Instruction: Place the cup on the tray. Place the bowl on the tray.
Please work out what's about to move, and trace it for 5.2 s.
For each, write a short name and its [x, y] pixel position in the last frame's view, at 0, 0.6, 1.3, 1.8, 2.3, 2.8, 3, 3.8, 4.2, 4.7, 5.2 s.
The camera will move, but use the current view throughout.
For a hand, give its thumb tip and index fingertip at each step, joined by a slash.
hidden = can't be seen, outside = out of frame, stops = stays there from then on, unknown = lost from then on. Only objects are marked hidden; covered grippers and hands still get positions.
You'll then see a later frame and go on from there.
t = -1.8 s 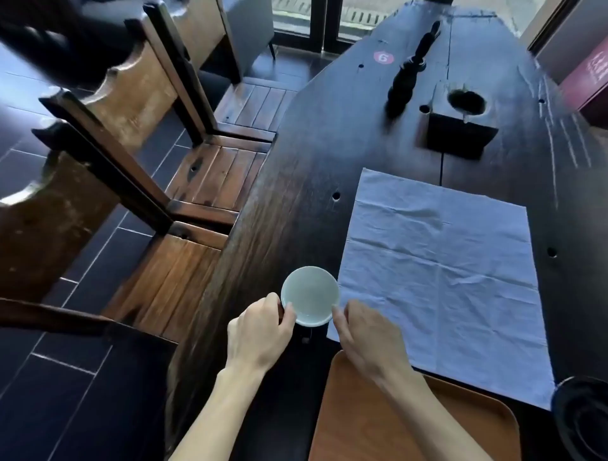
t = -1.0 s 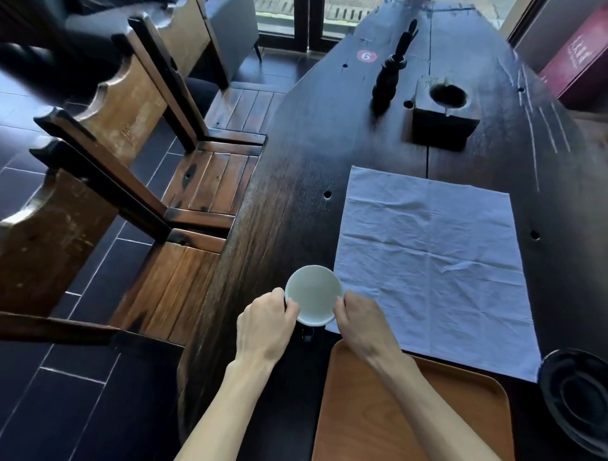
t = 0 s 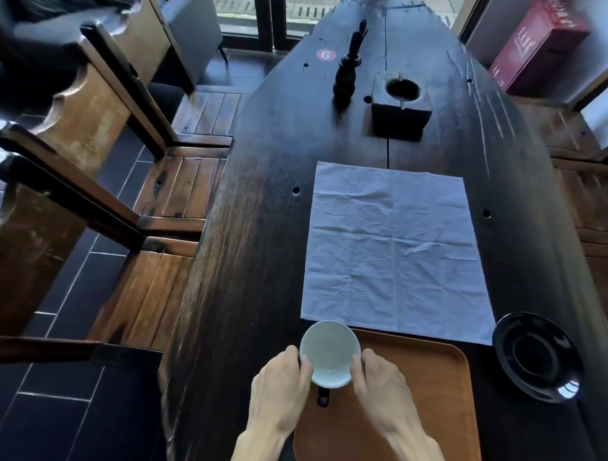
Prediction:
left hand: [306, 350]/[295, 374] [308, 343]/[293, 365] [324, 314]/[328, 312] [310, 327]/[313, 331] [320, 312]/[325, 302] [322, 315]/[325, 314] [315, 320]/[318, 322] [310, 329]/[314, 325] [313, 327]/[316, 325] [375, 354]/[368, 364] [460, 370]/[456, 379]
right hand: [354, 355]/[365, 380] [355, 348]/[366, 375] [338, 372]/[332, 405] [354, 359]/[365, 391] [360, 362]/[365, 394] [347, 362]/[357, 398] [354, 359]/[363, 388] [358, 347]/[364, 372] [360, 347]/[368, 374] [430, 363]/[431, 383] [544, 401]/[546, 421]

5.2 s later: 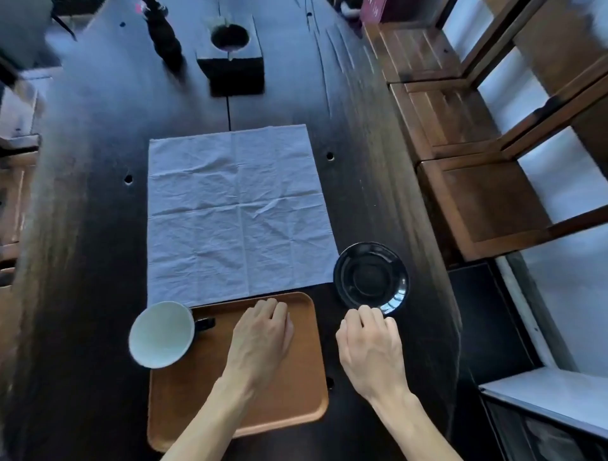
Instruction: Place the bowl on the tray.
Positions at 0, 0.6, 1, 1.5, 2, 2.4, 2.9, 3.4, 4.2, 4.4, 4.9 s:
shallow black glossy dish: [371, 278] [371, 278] [372, 280] [369, 281] [310, 311] [284, 328] [282, 336] stops
left hand: [284, 317]/[281, 327] [338, 269]/[329, 282] [341, 269]/[332, 284] [333, 272]/[327, 289] [267, 309]/[272, 327] [240, 330]/[245, 348] [238, 337]/[242, 353] [242, 333]/[240, 353] [245, 338]/[235, 359] [243, 328]/[239, 349] [242, 321]/[233, 341]
right hand: [354, 321]/[355, 337] [420, 286]/[425, 303] [410, 285]/[417, 302] [411, 284]/[415, 304] [351, 309]/[357, 329] [323, 322]/[329, 341] [319, 332]/[325, 351] [322, 326]/[326, 348] [319, 310]/[332, 335] [324, 314]/[334, 342] [322, 329]/[331, 353]

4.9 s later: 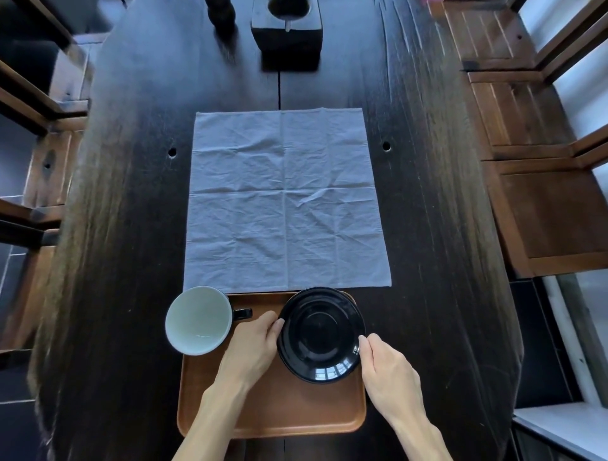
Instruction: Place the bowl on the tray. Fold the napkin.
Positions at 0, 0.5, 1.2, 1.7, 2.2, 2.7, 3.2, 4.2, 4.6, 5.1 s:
shallow black glossy dish: [321, 335] [321, 332] [323, 315] stops
pale blue cloth napkin: [284, 190] [284, 190] [284, 190] [284, 190] [284, 190] [288, 199] [287, 199] [271, 165] [279, 203] [281, 214]
left hand: [280, 317]/[269, 338] [279, 330]/[269, 351] [261, 285]/[246, 308] [224, 180]/[212, 194] [206, 126]/[200, 132] [204, 109]/[202, 108] [200, 115]/[199, 116] [150, 131]/[148, 127] [174, 223]/[170, 219] [179, 257]/[180, 256]
right hand: [366, 339]/[374, 367] [366, 320]/[376, 346] [373, 264]/[377, 286] [344, 192]/[357, 206] [344, 130]/[355, 127] [356, 109]/[361, 104] [358, 111]/[362, 114] [396, 133]/[393, 133] [391, 209]/[389, 209] [381, 251]/[380, 253]

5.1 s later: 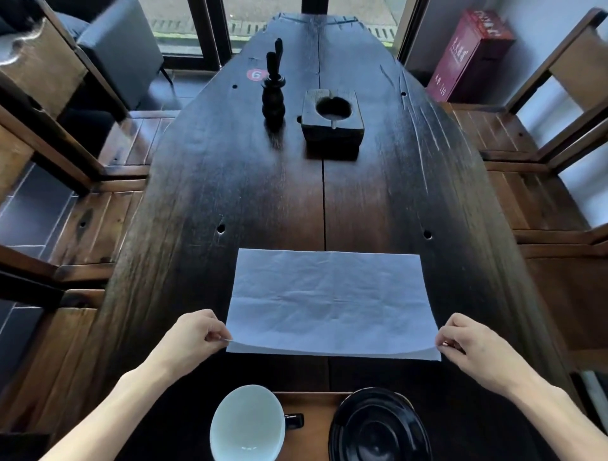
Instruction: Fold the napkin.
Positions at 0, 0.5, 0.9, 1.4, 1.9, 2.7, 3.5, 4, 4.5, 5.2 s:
pale blue cloth napkin: [332, 302] [332, 302] [332, 302] [334, 305] [334, 298] [336, 297] [329, 274] [340, 256] [313, 254] [295, 235]
left hand: [225, 346]/[229, 347] [229, 298]/[245, 300] [322, 259]/[327, 255] [331, 257]/[345, 258] [332, 253]/[340, 249] [319, 249]/[327, 251] [308, 218]/[307, 219] [301, 196]/[301, 196] [294, 195]/[297, 197] [285, 181]/[288, 182]
right hand: [440, 352]/[441, 355] [416, 338]/[419, 343] [333, 333]/[345, 353] [325, 336]/[337, 354] [330, 330]/[340, 343] [340, 350]/[355, 362] [389, 297]/[394, 319] [421, 261]/[420, 267] [378, 267]/[386, 249] [362, 236]/[362, 231]

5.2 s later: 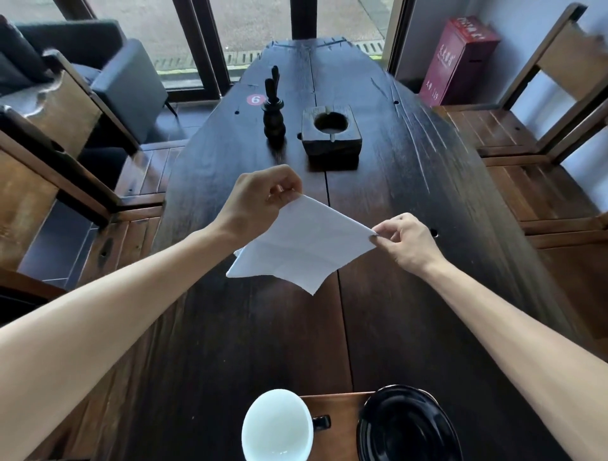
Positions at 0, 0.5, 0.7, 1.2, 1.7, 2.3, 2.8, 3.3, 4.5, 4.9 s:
pale blue cloth napkin: [306, 242] [335, 205] [338, 232] [345, 302] [345, 301] [345, 302] [346, 300] [345, 288] [344, 308] [339, 308]
left hand: [292, 193]/[295, 193] [279, 180]/[284, 178] [278, 239]/[282, 237] [292, 347]/[293, 347] [296, 294]/[293, 296] [300, 259]/[295, 259] [298, 260]/[295, 256] [295, 263]/[297, 262] [338, 313]/[337, 290] [308, 311]/[307, 284]
right hand: [369, 238]/[368, 234] [399, 191]/[399, 186] [405, 248]/[395, 243] [408, 347]/[392, 348] [410, 300]/[398, 298] [380, 261]/[382, 258] [383, 256]/[385, 256] [391, 264]/[392, 262] [351, 316]/[348, 293] [358, 313]/[360, 283]

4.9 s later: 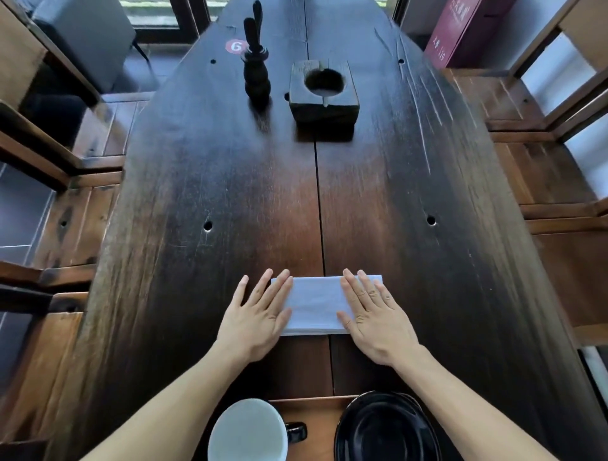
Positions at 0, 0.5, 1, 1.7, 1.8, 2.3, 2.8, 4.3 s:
pale blue cloth napkin: [323, 304] [323, 306] [330, 307] [330, 308] [329, 306] [320, 304] [287, 306] [297, 303]
left hand: [287, 309]/[288, 275] [280, 308]/[281, 277] [268, 330]/[270, 292] [269, 319]/[274, 296] [269, 323]/[273, 296] [271, 328]/[272, 296] [273, 327]/[272, 296] [296, 322]/[287, 282]
right hand: [343, 312]/[347, 276] [365, 308]/[368, 274] [375, 303]/[388, 302] [375, 306]/[381, 301] [375, 304]/[385, 294] [354, 288]/[364, 267] [284, 304]/[298, 276] [303, 312]/[304, 275]

